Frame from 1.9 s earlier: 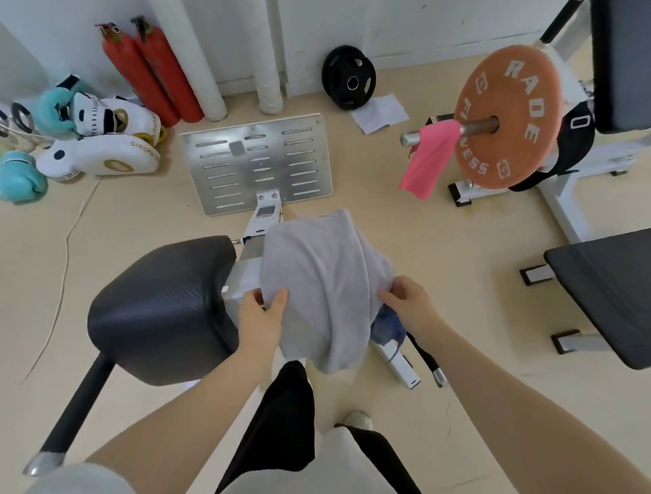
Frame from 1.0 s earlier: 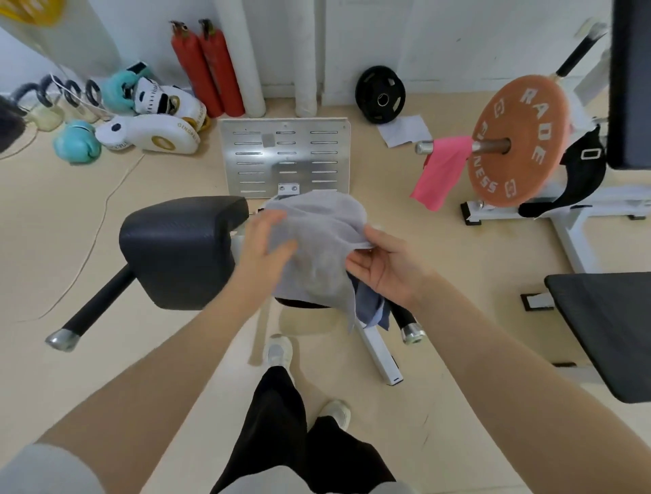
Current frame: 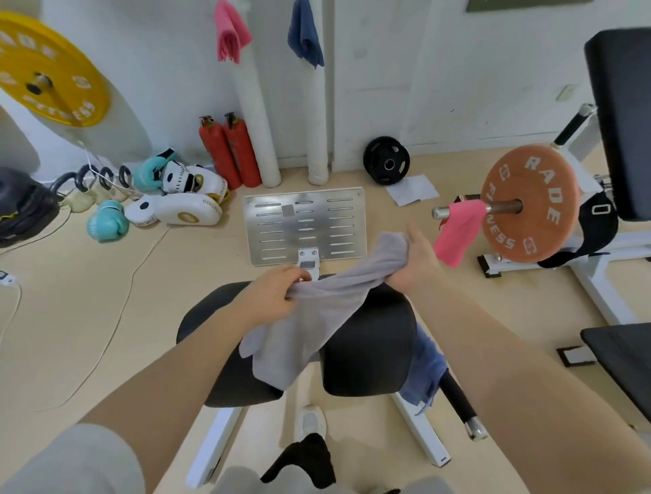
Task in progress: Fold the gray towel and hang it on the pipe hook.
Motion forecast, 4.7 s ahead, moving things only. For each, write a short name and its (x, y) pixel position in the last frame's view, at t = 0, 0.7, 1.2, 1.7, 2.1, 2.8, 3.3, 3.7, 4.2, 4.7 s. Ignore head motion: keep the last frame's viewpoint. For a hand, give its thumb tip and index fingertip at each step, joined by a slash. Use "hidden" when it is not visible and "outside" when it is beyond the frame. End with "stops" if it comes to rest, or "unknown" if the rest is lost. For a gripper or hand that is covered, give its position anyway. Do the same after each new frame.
gray towel: (315, 311) (297, 267) (325, 260) (335, 252) (327, 251) (307, 256) (305, 267) (297, 261) (288, 264) (294, 266)
left hand: (291, 294)/(311, 276) (304, 241)/(305, 237) (328, 240)/(334, 243) (345, 226)/(351, 223) (334, 213)/(341, 208) (303, 227)/(302, 231) (277, 224)/(299, 217) (287, 232)/(292, 227) (286, 219)/(269, 208) (291, 220)/(285, 215)
right hand: (398, 227)/(381, 234) (325, 210)/(320, 211) (340, 173)/(328, 176) (366, 207)/(341, 183) (347, 187)/(339, 181) (334, 216)/(326, 222) (334, 197)/(338, 217) (313, 192)/(308, 205) (275, 207)/(272, 212) (282, 219)/(283, 222)

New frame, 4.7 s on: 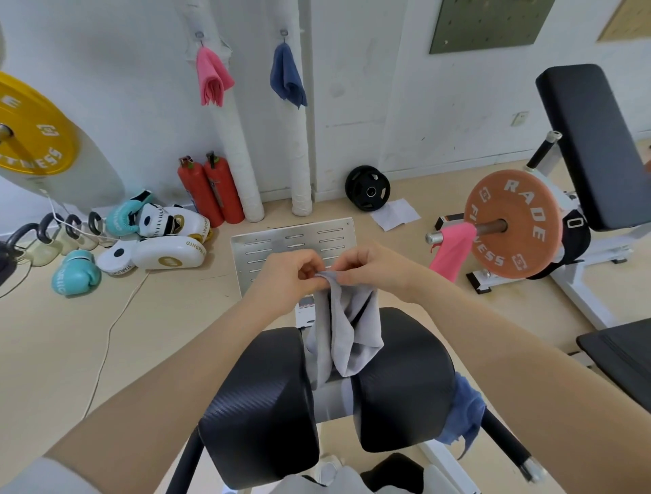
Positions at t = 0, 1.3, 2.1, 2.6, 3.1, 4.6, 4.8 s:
gray towel: (344, 328) (378, 312) (434, 348) (424, 233) (421, 375) (402, 371) (404, 369)
left hand: (332, 277)/(326, 273) (303, 296)/(301, 291) (326, 290)/(340, 289) (333, 242)/(337, 240) (350, 405)/(357, 399) (344, 326)/(350, 339) (372, 314)/(372, 330)
right hand: (326, 278)/(328, 282) (477, 286)/(462, 278) (525, 249)/(519, 236) (524, 220)/(520, 204) (534, 372)/(530, 375) (437, 325)/(439, 344) (445, 322)/(434, 335)

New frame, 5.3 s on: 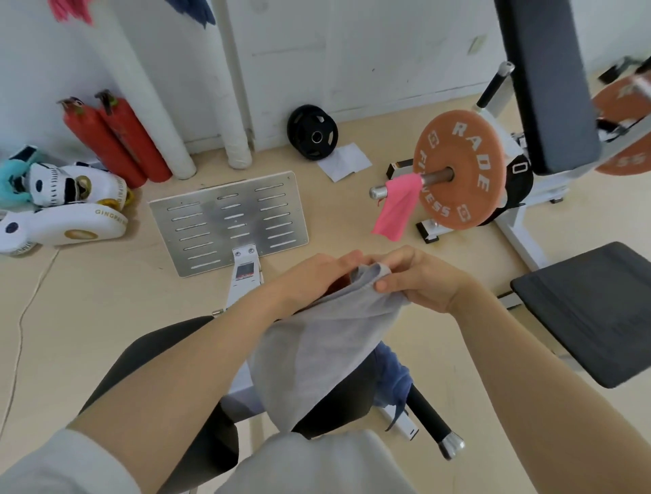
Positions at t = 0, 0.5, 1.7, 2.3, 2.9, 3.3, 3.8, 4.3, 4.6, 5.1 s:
gray towel: (320, 341) (408, 375) outside (337, 360) (324, 332) (338, 367) (343, 372) (341, 385) (311, 481) outside
left hand: (363, 250)/(356, 290) (396, 268)/(436, 286) (389, 440)/(435, 488) (273, 299)/(285, 306) (270, 266)/(285, 265) (333, 421)/(332, 407) (302, 347)/(300, 319) (321, 381)/(313, 349) (302, 479)/(284, 437) outside
right hand: (366, 296)/(358, 290) (432, 314)/(423, 336) outside/(588, 487) (348, 292)/(335, 272) (346, 267)/(338, 258) (391, 384)/(380, 377) (371, 329)/(375, 311) (350, 344)/(353, 333) (309, 438)/(299, 421) outside

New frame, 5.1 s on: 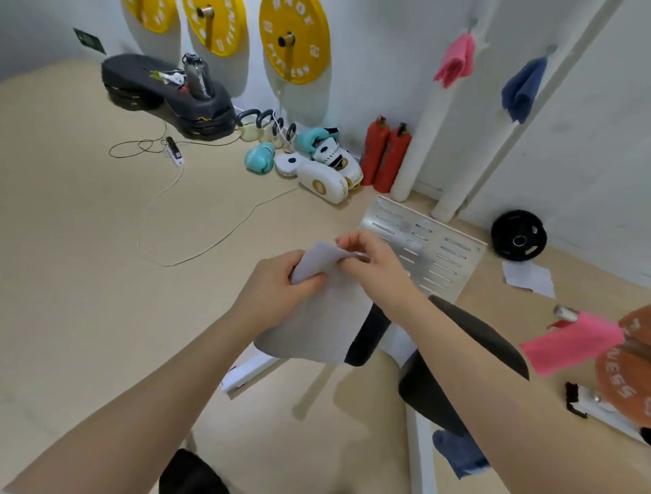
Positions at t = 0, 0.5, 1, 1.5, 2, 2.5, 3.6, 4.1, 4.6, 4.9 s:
gray towel: (320, 311) (166, 205) (234, 160) (329, 88) (414, 54) (495, 29) outside outside outside outside
left hand: (322, 276)/(325, 276) (132, 161)/(142, 149) (224, 99)/(227, 110) (328, 20)/(341, 17) outside outside outside outside outside outside
right hand: (336, 257)/(333, 246) (125, 148)/(122, 142) (223, 93)/(220, 88) (334, 31)/(334, 31) outside outside outside outside outside outside

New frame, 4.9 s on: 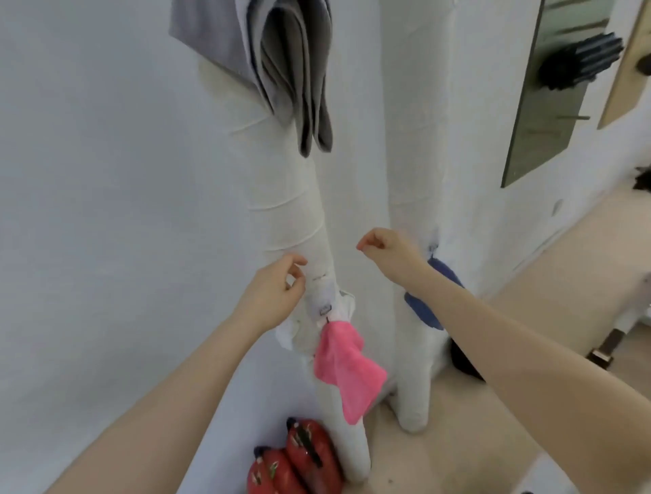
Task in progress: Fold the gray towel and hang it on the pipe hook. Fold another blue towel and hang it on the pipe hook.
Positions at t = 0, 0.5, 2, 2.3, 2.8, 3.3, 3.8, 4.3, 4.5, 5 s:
left hand: (300, 275)/(305, 261) (368, 441)/(379, 426) unknown
right hand: (365, 247)/(356, 249) (445, 487)/(435, 488) unknown

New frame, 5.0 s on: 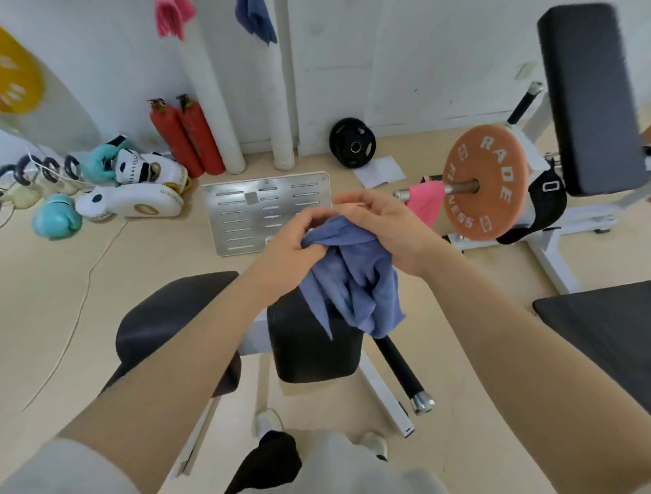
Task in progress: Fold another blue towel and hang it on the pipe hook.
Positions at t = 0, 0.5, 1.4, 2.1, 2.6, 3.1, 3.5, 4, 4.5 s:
blue towel: (353, 275) (261, 241) (246, 210) (225, 244) (205, 249) (246, 240) (277, 240) (266, 245) (233, 270)
left hand: (324, 241)/(341, 212) (186, 185)/(196, 190) (203, 138)/(241, 157) (195, 239)/(197, 246) (138, 212)/(145, 221) (215, 189)/(232, 189) (246, 171)/(264, 173) (220, 185)/(229, 189) (207, 202)/(222, 203)
right hand: (340, 211)/(335, 207) (319, 216)/(318, 226) (211, 183)/(222, 173) (221, 182)/(199, 191) (242, 199)/(235, 202) (228, 198)/(219, 174) (270, 204)/(240, 187) (261, 200)/(261, 205) (200, 197)/(197, 208)

